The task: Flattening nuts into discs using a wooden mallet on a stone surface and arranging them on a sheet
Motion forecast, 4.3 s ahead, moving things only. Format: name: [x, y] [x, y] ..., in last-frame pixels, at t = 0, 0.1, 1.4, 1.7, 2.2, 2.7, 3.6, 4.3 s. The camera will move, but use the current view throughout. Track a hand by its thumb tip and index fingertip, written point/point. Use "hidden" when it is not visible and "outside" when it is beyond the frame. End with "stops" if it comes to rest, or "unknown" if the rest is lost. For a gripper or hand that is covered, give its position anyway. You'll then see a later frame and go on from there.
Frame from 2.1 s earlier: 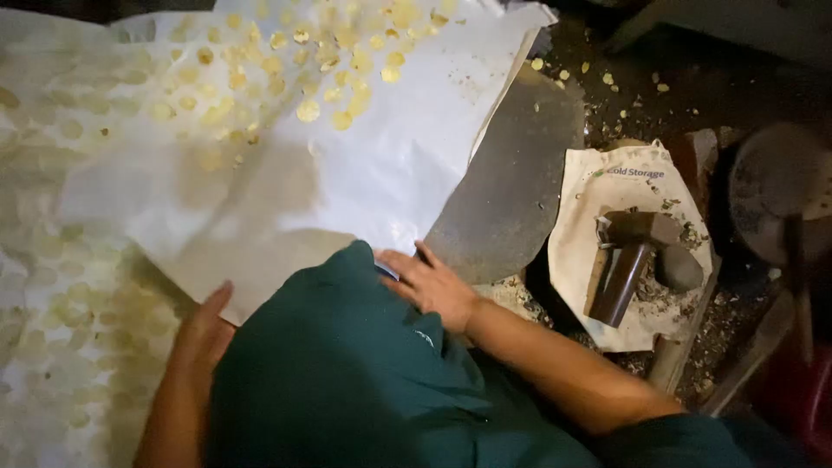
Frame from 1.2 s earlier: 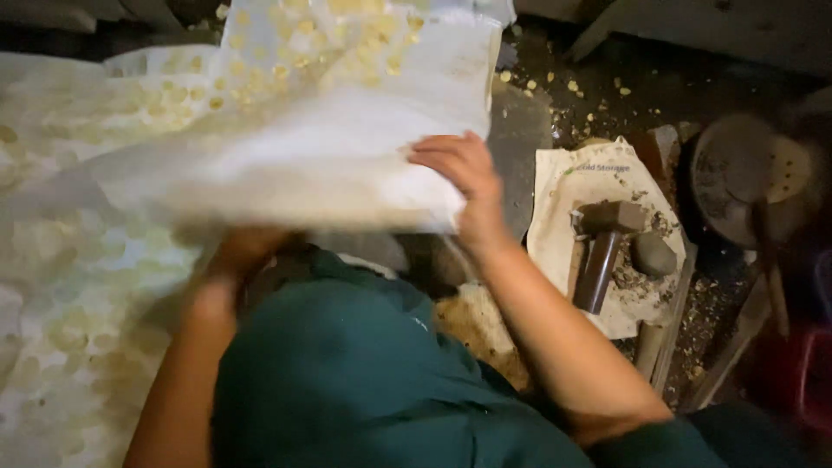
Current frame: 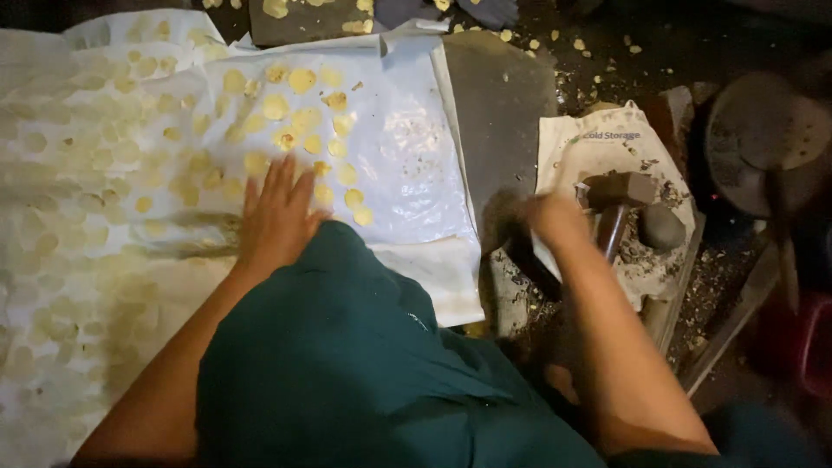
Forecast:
white plastic sheet with yellow discs: [318, 162] [325, 156] [360, 114] [348, 130] [340, 129] stops
mallet with dark brown handle: [615, 212] [605, 205] [384, 163] [384, 163] [420, 159] [449, 167] stops
perforated metal ladle with wooden handle: [776, 195] [776, 195] [776, 195] [776, 195] [776, 195] [777, 199] [780, 183] [803, 219]
left hand: [326, 210]/[310, 171] [349, 177]/[320, 134] [343, 144]/[348, 96] [342, 130]/[339, 96] [315, 135]/[309, 101] [519, 141]/[568, 85] [639, 236]/[622, 227] [640, 235]/[622, 228]
right hand: [519, 240]/[536, 235] [599, 182]/[636, 185] [489, 68]/[471, 63] [500, 92]/[495, 77] [416, 188]/[433, 164] [787, 238]/[826, 253] [815, 256]/[812, 242] [822, 312]/[827, 291]

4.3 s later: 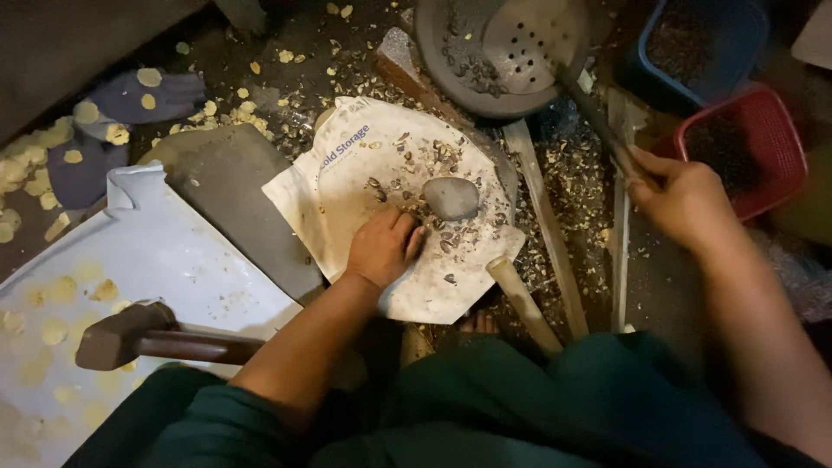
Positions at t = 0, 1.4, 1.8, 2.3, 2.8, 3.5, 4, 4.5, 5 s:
perforated metal ladle with wooden handle: [572, 88] [536, 92] [532, 97] [530, 102] [533, 69] [516, 87] stops
round grey stone: [451, 198] [451, 198] [451, 198] [451, 198] [451, 198] [458, 186] [405, 207] [424, 211] [416, 195]
left hand: [424, 229]/[409, 230] [410, 216]/[384, 180] [413, 217]/[384, 179] [411, 217]/[382, 177] [407, 219]/[394, 195] [402, 220]/[394, 214] [374, 230]/[371, 215] [395, 220]/[387, 215] [377, 224]/[378, 213]
right hand: [633, 186]/[633, 153] [613, 159]/[616, 140] [610, 166]/[614, 150] [616, 177]/[617, 153] [618, 167]/[627, 133] [453, 198]/[453, 170] [397, 227]/[397, 194] [426, 235]/[422, 204] [406, 215]/[409, 183]

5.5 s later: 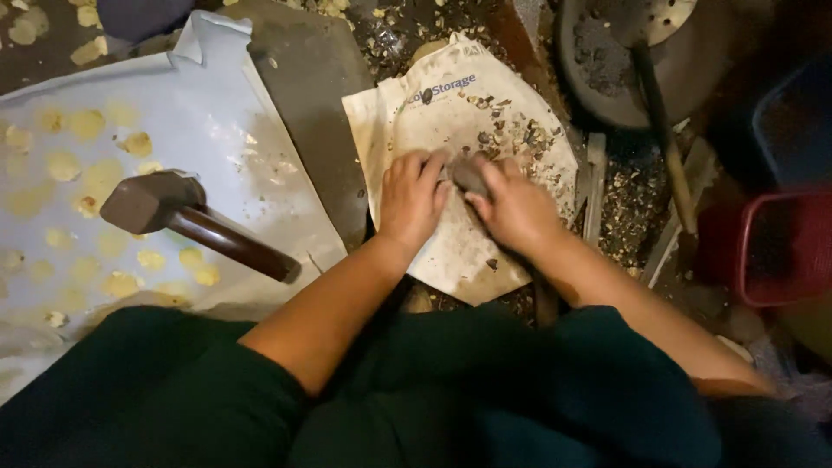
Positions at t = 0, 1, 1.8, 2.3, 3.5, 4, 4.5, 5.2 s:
round grey stone: [469, 175] [483, 151] [470, 152] [478, 163] [440, 151] [450, 155] [525, 140] [525, 140]
left hand: [449, 187]/[447, 158] [437, 175]/[448, 163] [435, 172]/[444, 161] [456, 174]/[449, 126] [424, 186]/[414, 145] [428, 188]/[426, 147] [437, 166]/[444, 160] [437, 188]/[442, 182]
right hand: [469, 201]/[471, 161] [477, 170]/[489, 137] [464, 170]/[476, 138] [475, 186]/[488, 153] [435, 175]/[443, 136] [450, 183]/[453, 143] [491, 223]/[497, 218] [459, 202]/[455, 191]

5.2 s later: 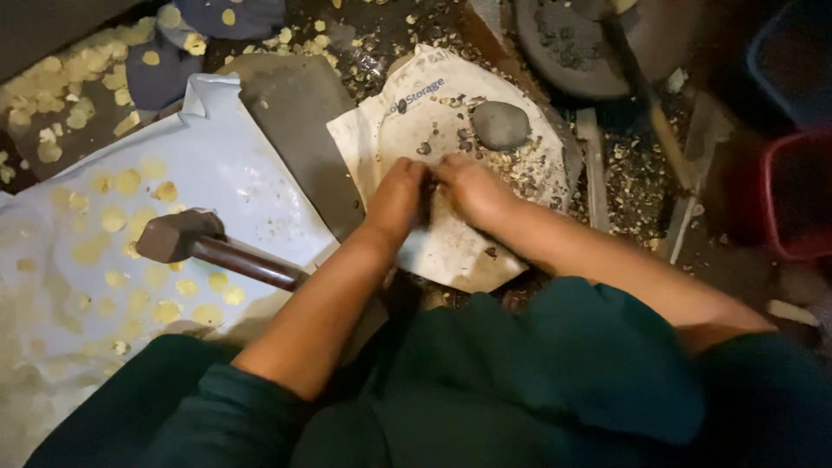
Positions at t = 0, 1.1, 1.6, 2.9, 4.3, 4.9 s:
mallet with dark brown handle: [208, 247] [208, 247] [270, 194] [243, 145] [189, 92] [188, 148]
handful of small yellow nut kernels: [430, 179] outside hidden hidden hidden hidden
left hand: [423, 185]/[426, 179] outside [221, 175]/[226, 166] [169, 178]/[163, 172] [156, 171]/[159, 169] [123, 202]/[121, 192]
right hand: [442, 194]/[438, 184] [237, 272]/[250, 225] [264, 218]/[291, 202] [241, 170]/[264, 155] [192, 136]/[222, 125] [192, 174]/[213, 155]

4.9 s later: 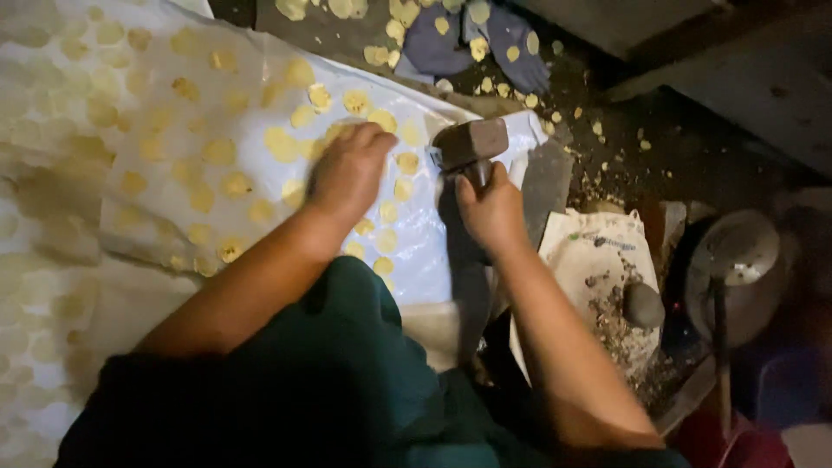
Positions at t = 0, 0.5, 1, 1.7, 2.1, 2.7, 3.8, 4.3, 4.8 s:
mallet with dark brown handle: [474, 159] [461, 136] [507, 99] [502, 176] [560, 129] [484, 132] [454, 248] [562, 205] [526, 142]
left hand: [385, 151]/[395, 144] [371, 117]/[398, 80] [357, 169]/[359, 157] [415, 139]/[421, 133] [440, 141]/[442, 136] [373, 196]/[347, 141] [360, 193]/[364, 188] [476, 153]/[495, 125] [418, 168]/[410, 119]
right hand: [460, 180]/[481, 177] [450, 161]/[473, 162] [474, 109]/[498, 104] [487, 193]/[508, 196] [528, 154]/[565, 155] [469, 154]/[495, 149] [441, 268]/[468, 266] [541, 218]/[550, 221] [508, 157]/[528, 155]

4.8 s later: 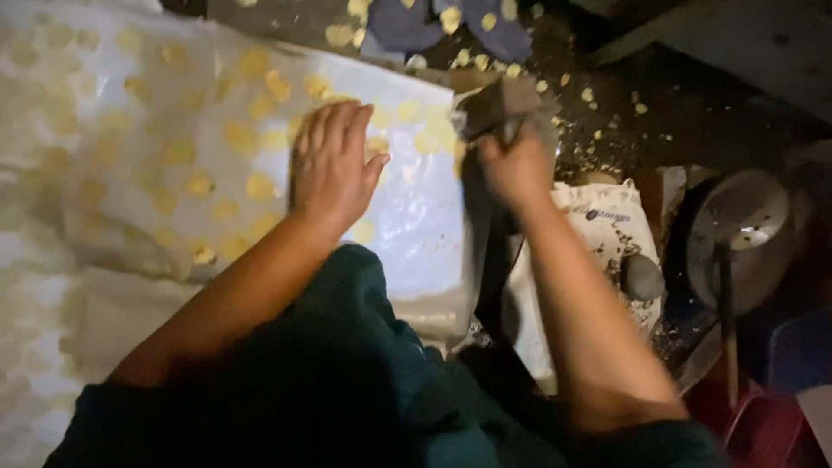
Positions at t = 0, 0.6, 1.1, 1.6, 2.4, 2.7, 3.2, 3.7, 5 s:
mallet with dark brown handle: [503, 120] [523, 98] [369, 198] [390, 212] stops
perforated metal ladle with wooden handle: [725, 276] [725, 276] [725, 276] [733, 284] [739, 314] [718, 288] [763, 310] [711, 285] [754, 305]
left hand: [385, 158]/[369, 106] [345, 183]/[312, 128] [300, 174]/[284, 125] [274, 382]/[341, 343] [602, 349]/[588, 334] [603, 350]/[587, 336] [602, 349]/[586, 334] stops
right hand: [485, 137]/[507, 134] [502, 119]/[529, 116] [365, 231]/[391, 218] [746, 343]/[784, 343] [779, 398]/[781, 407] [780, 382]/[772, 365] [789, 403]/[805, 381] [778, 375]/[764, 360] [809, 394]/[795, 391]

